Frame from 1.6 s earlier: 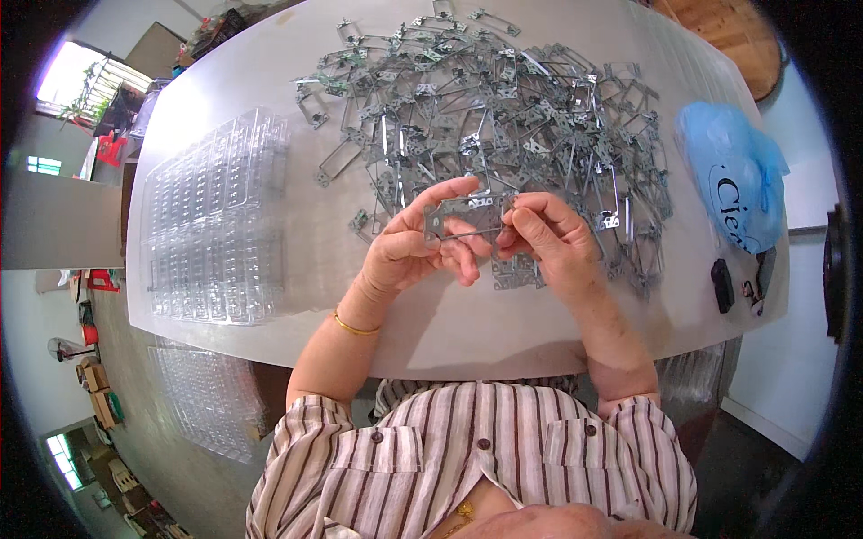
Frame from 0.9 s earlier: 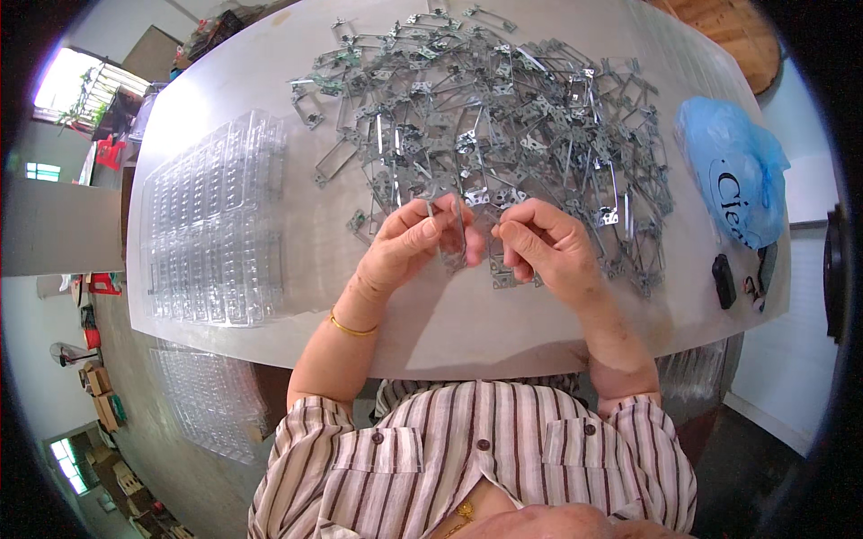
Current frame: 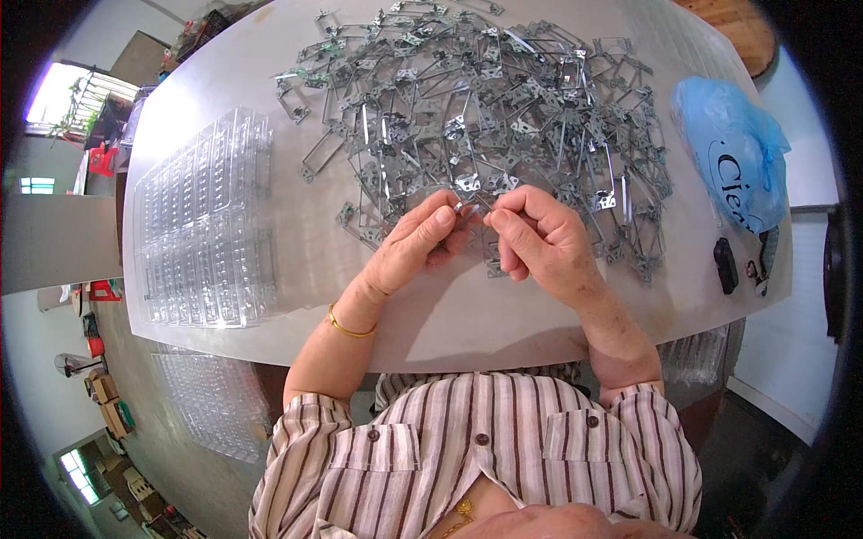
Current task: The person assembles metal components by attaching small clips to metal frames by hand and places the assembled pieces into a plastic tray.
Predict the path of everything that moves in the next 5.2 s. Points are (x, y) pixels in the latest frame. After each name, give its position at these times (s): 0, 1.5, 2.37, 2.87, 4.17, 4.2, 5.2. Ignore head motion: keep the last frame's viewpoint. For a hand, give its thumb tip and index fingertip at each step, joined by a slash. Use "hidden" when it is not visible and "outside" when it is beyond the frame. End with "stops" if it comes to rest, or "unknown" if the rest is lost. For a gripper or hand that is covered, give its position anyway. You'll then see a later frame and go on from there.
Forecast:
thin metal pin tool: (484, 206) (511, 193) (487, 199) (487, 202) (494, 196) (491, 200) (481, 216)
left hand: (447, 206)/(471, 222) (454, 216)/(471, 233) (436, 197)/(460, 217) (443, 206)/(456, 223) (438, 199)/(464, 221) (439, 198)/(464, 221) (461, 222)/(464, 227)
right hand: (499, 217)/(497, 225) (531, 181)/(520, 189) (497, 213)/(493, 215) (498, 215)/(496, 219) (510, 200)/(505, 209) (503, 208)/(498, 215) (492, 218)/(490, 231)

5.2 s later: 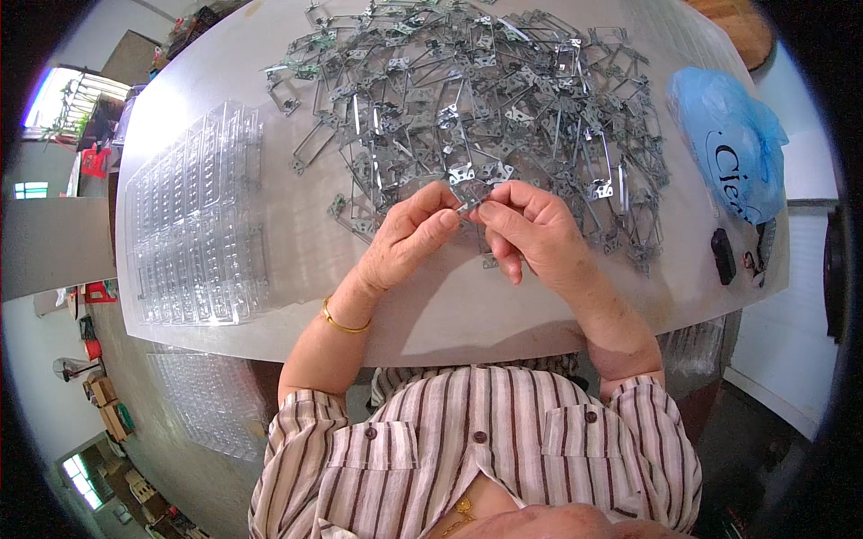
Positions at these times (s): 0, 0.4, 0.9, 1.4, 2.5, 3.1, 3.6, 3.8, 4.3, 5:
rectangular metal frame: (465, 206) (466, 205) (465, 218) (474, 177) (326, 213) (130, 234) (133, 214) (140, 209) (151, 205) (157, 205)
thin metal pin tool: (476, 206) (481, 208) (494, 189) (504, 186) (437, 271) (415, 304) (415, 301) (415, 303) stops
left hand: (455, 212)/(459, 219) (453, 211)/(455, 215) (470, 237)/(472, 221) (458, 218)/(449, 170) (311, 232)/(302, 228) (138, 256)/(140, 249) (134, 229)/(137, 228) (140, 227)/(142, 225) (145, 223)/(149, 221) (144, 221)/(149, 215)
right hand: (487, 208)/(485, 222) (496, 219)/(497, 233) (506, 195)/(500, 204) (513, 203)/(519, 193) (449, 273)/(443, 266) (424, 308)/(420, 301) (428, 308)/(423, 301) stops

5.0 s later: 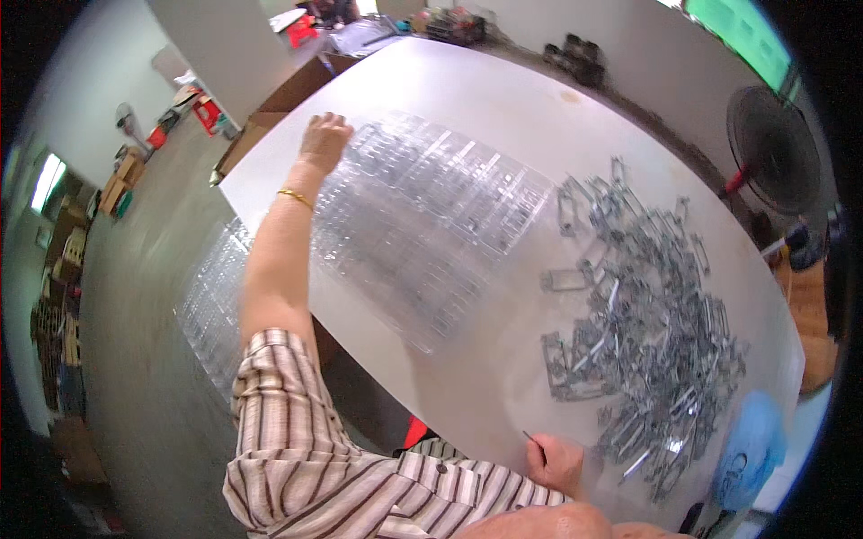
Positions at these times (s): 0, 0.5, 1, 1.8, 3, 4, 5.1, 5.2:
rectangular metal frame: (564, 279) (564, 279) (564, 279) (573, 258) (623, 367) (624, 396) (622, 387) (621, 388)
thin metal pin tool: (527, 435) (522, 432) (509, 454) (513, 455) (636, 386) (646, 399) (641, 394) (641, 395)
left hand: (340, 134)/(348, 135) (439, 153)/(457, 142) (583, 348)/(599, 340) (571, 265)/(573, 256) (610, 364)/(615, 357) (616, 384)/(601, 404) (617, 383)/(607, 397) (616, 385)/(607, 399)
right hand: (532, 444)/(538, 439) (530, 442)/(537, 439) (518, 463)/(526, 462) (523, 463)/(529, 460) (639, 400)/(634, 392) (647, 407)/(652, 406) (640, 406)/(640, 405) (641, 407)/(640, 407)

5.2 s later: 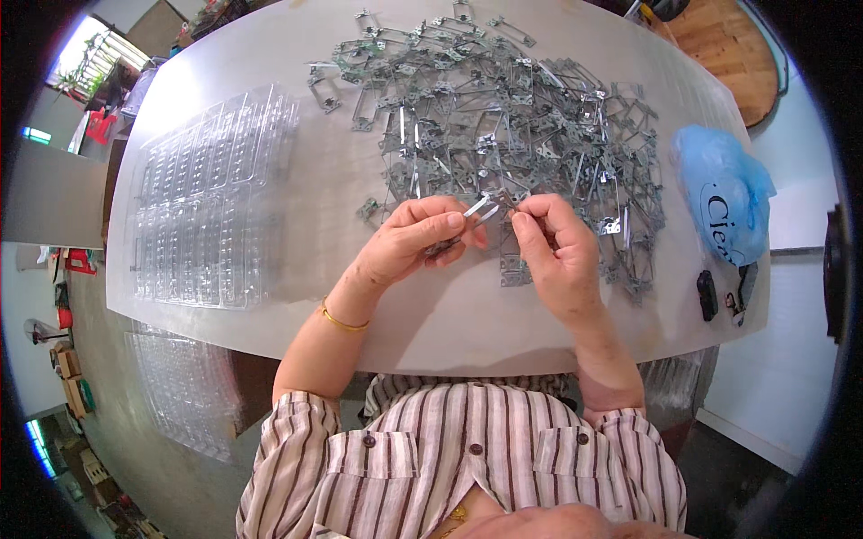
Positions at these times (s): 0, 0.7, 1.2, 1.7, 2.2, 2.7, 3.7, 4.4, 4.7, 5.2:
rectangular metal frame: (477, 213) (496, 219) (496, 234) (482, 224) (454, 201) (466, 204) (487, 237) (467, 207) (483, 213) (453, 198)
thin metal pin tool: (510, 205) (520, 210) (509, 211) (539, 201) (488, 202) (495, 201) (524, 208) (492, 206) (497, 204) (506, 208)
left hand: (457, 215)/(465, 236) (473, 236)/(481, 248) (484, 235)/(490, 231) (471, 226)/(486, 229) (438, 185)/(463, 201) (455, 203)/(467, 203) (477, 237)/(488, 237) (454, 201)/(470, 204) (474, 222)/(487, 217) (450, 215)/(465, 178)
right hand: (521, 219)/(521, 220) (525, 221)/(528, 212) (517, 216)/(507, 223) (550, 176)/(539, 187) (504, 209)/(494, 204) (507, 210)/(499, 204) (530, 185)/(524, 197) (504, 215)/(516, 210) (505, 212)/(503, 218) (513, 214)/(509, 216)

